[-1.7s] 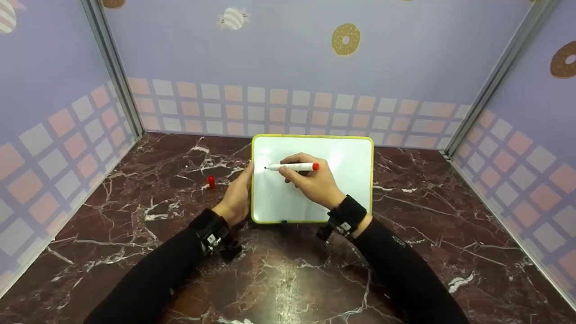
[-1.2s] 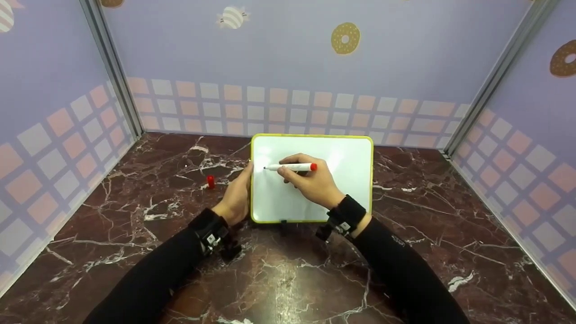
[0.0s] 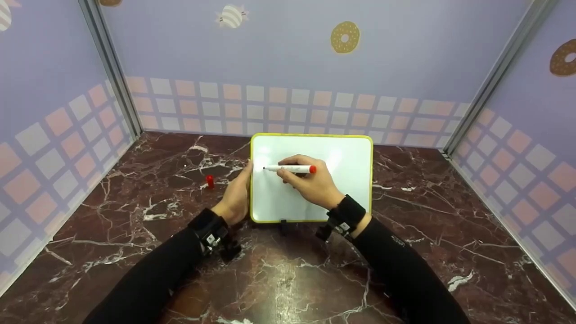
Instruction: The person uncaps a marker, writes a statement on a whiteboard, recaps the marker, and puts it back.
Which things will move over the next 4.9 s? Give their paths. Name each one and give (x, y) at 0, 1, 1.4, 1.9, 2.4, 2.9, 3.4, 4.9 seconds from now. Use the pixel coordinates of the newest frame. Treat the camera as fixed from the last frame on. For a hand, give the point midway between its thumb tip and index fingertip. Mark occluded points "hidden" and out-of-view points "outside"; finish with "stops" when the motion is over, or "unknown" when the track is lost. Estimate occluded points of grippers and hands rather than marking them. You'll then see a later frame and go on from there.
white marker with red end: (291, 168) (290, 172) (290, 174) (289, 176) (289, 179) (288, 182) (287, 183) (290, 177)
right hand: (275, 165) (275, 170) (275, 172) (274, 175) (273, 178) (272, 182) (272, 184) (274, 175)

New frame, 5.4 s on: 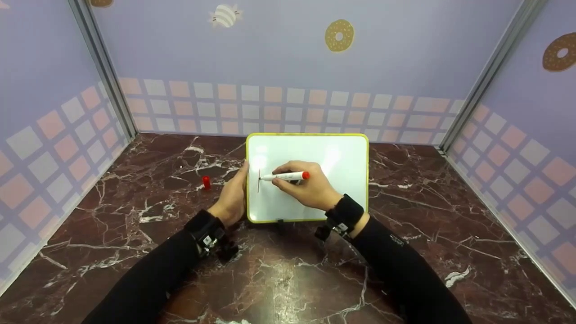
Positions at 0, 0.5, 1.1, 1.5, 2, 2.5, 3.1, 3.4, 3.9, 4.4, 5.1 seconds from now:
white marker with red end: (285, 176) (287, 175) (291, 173) (293, 172) (295, 171) (298, 169) (300, 164) (298, 165) (298, 167) (298, 169) (297, 173)
right hand: (270, 175) (272, 174) (276, 172) (279, 171) (281, 170) (282, 168) (284, 162) (283, 163) (283, 164) (283, 168) (281, 173)

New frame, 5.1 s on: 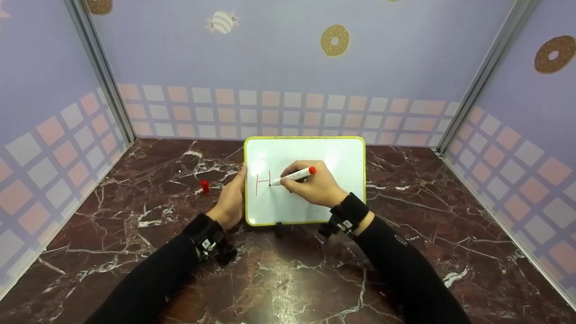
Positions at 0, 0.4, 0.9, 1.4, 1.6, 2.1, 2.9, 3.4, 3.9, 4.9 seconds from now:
white marker with red end: (294, 176) (293, 179) (292, 181) (292, 182) (294, 180) (301, 175) (302, 175) (301, 176) (303, 176) (308, 172)
right hand: (279, 176) (278, 180) (277, 184) (277, 184) (279, 182) (286, 176) (287, 175) (286, 175) (288, 175) (294, 172)

